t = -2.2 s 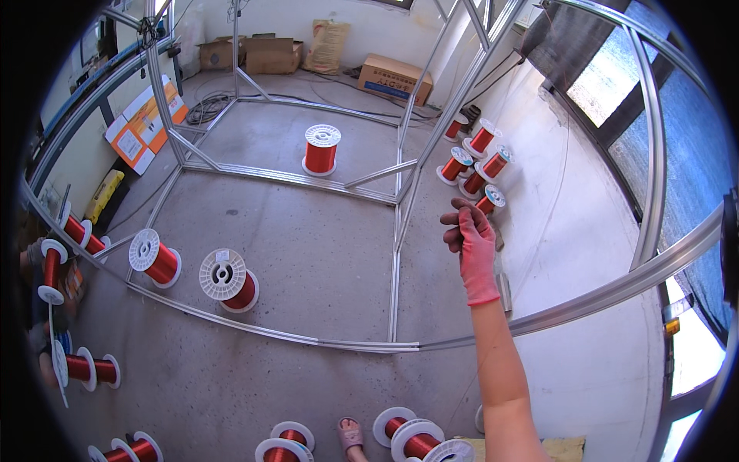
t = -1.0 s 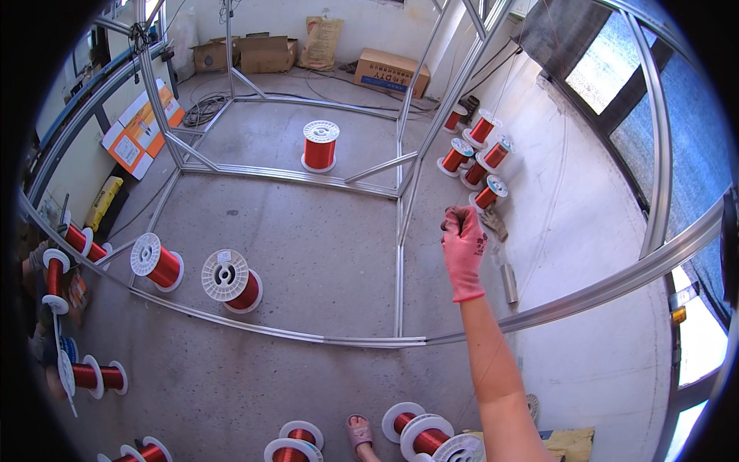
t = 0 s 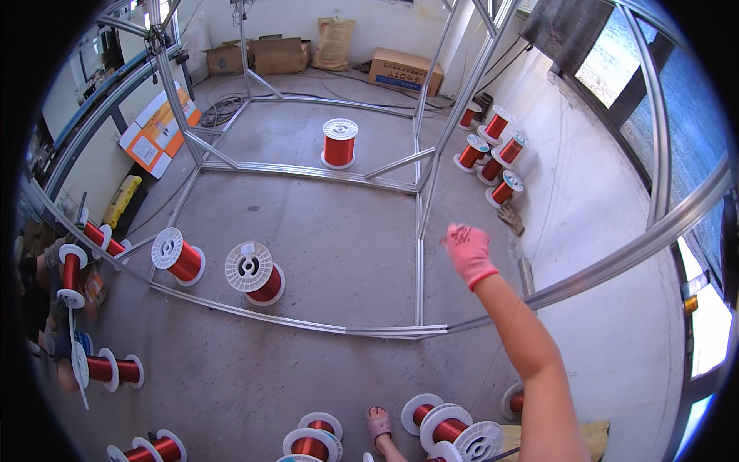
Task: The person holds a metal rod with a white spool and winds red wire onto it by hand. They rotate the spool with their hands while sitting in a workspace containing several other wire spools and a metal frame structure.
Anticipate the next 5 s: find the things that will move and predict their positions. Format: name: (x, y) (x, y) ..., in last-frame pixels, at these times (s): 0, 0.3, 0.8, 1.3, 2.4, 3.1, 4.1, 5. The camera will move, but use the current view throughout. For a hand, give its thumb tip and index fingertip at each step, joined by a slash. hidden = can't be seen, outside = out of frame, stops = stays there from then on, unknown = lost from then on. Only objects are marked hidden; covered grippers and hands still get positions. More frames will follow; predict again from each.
white spool of red wire: hidden outside outside (411, 460) outside (411, 445) stops
dark metal rod: hidden (492, 454) (511, 444) (504, 453) (515, 452) (508, 453) stops
left hand: outside outside outside (355, 450)/(344, 448) (360, 453)/(345, 438) (359, 453)/(346, 441) (365, 457)/(347, 444) (355, 449)/(349, 441)
right hand: (445, 240)/(452, 238) (447, 352)/(456, 348) (443, 453)/(454, 438) outside/(456, 461) (457, 457)/(469, 444) outside outside outside/(463, 456)

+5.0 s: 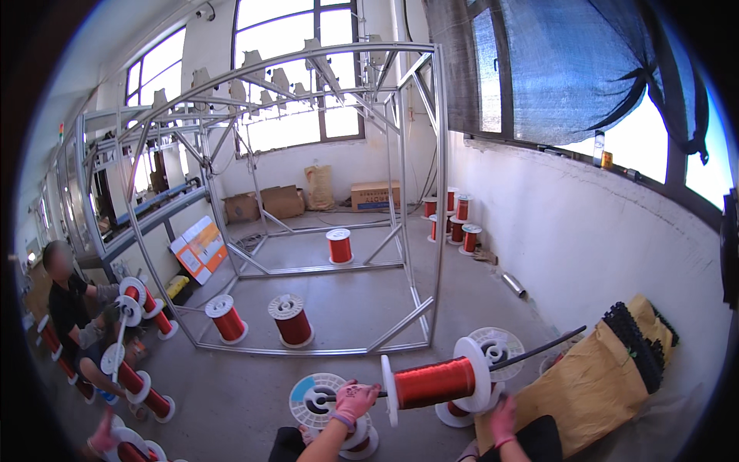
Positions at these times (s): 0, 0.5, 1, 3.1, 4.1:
left hand: (377, 386)/(374, 394) (380, 386)/(376, 397) (387, 396)/(370, 398) (404, 315)/(409, 318) (400, 340)/(412, 331)
right hand: (499, 397)/(500, 393) (477, 404)/(483, 400) (471, 353)/(479, 341) (410, 353)/(407, 354) (415, 343)/(407, 346)

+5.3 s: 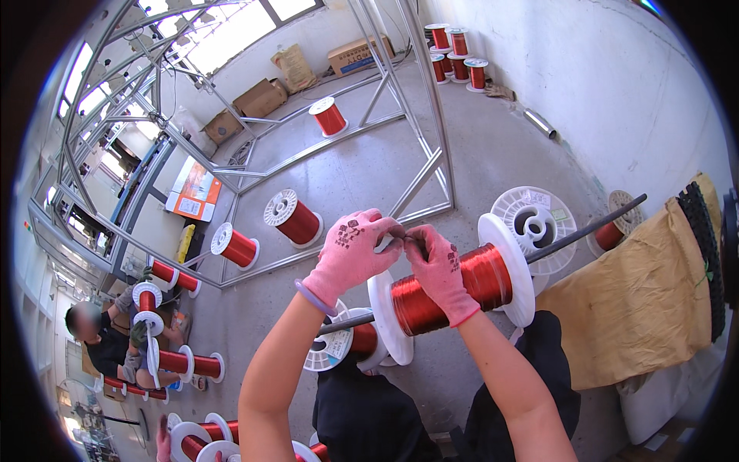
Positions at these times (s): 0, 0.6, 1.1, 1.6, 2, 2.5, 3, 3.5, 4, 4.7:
dark metal rod: (582, 232) (582, 232) (582, 232) (582, 232) (586, 231) (601, 225) (589, 227) (585, 229) (597, 226) (590, 225)
left hand: (395, 246)/(394, 237) (396, 237)/(394, 244) (388, 233)/(385, 233) (380, 333)/(379, 310) (391, 319)/(384, 309) (395, 310)/(388, 302) (391, 313)/(379, 307) (386, 309)/(377, 306) stops
right hand: (408, 244)/(410, 239) (409, 247)/(415, 241) (410, 244)/(413, 239) (412, 239)/(414, 238) (416, 230)/(416, 229) (511, 240)/(522, 239) (516, 267)/(524, 261) (515, 312)/(519, 308) (502, 233)/(513, 217) (519, 265)/(522, 245)

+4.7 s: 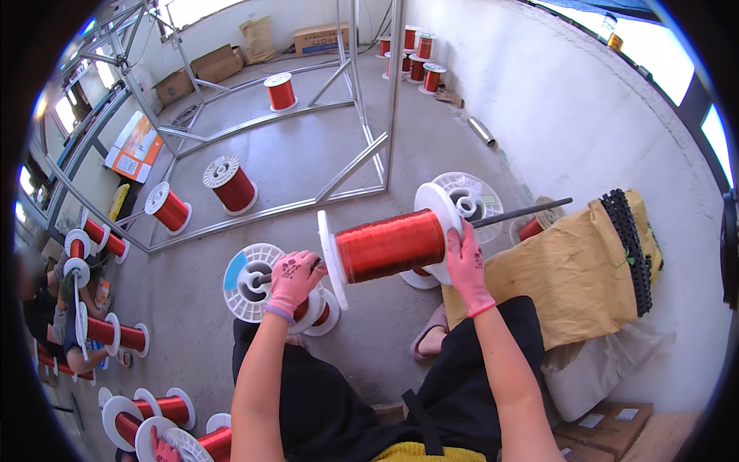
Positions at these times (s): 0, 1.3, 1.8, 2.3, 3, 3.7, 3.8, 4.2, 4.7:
right hand: (453, 231)/(456, 217) (462, 284)/(466, 277) (456, 276)/(459, 272) (450, 248)/(457, 244) (461, 287)/(462, 281) (463, 222)/(462, 226) (463, 209)/(463, 204) (373, 280)/(374, 227) (442, 215)/(455, 206)

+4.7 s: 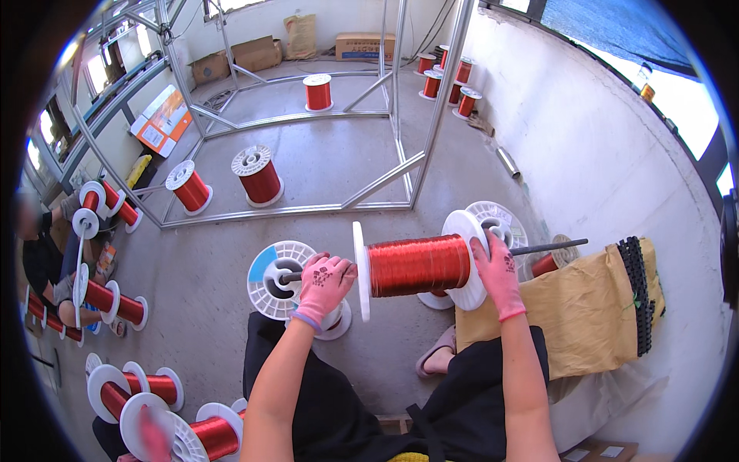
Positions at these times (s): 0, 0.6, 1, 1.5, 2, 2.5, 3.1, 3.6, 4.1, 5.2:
right hand: (475, 241)/(486, 233) (470, 305)/(472, 300) (474, 238)/(481, 229) (487, 230)/(492, 221) (495, 277)/(495, 269) (481, 309)/(484, 302) (467, 315)/(469, 310) (469, 287)/(473, 279) (479, 238)/(482, 234) (495, 231)/(498, 221)

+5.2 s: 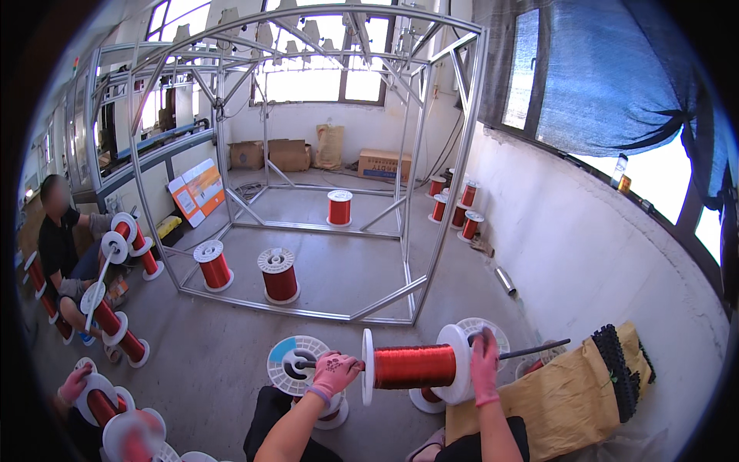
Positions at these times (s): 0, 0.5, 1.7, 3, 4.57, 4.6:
right hand: (478, 339)/(482, 331) (469, 405)/(471, 399) (462, 347)/(466, 350) (466, 339)/(472, 344) (463, 374)/(468, 376) (463, 383)/(467, 385)

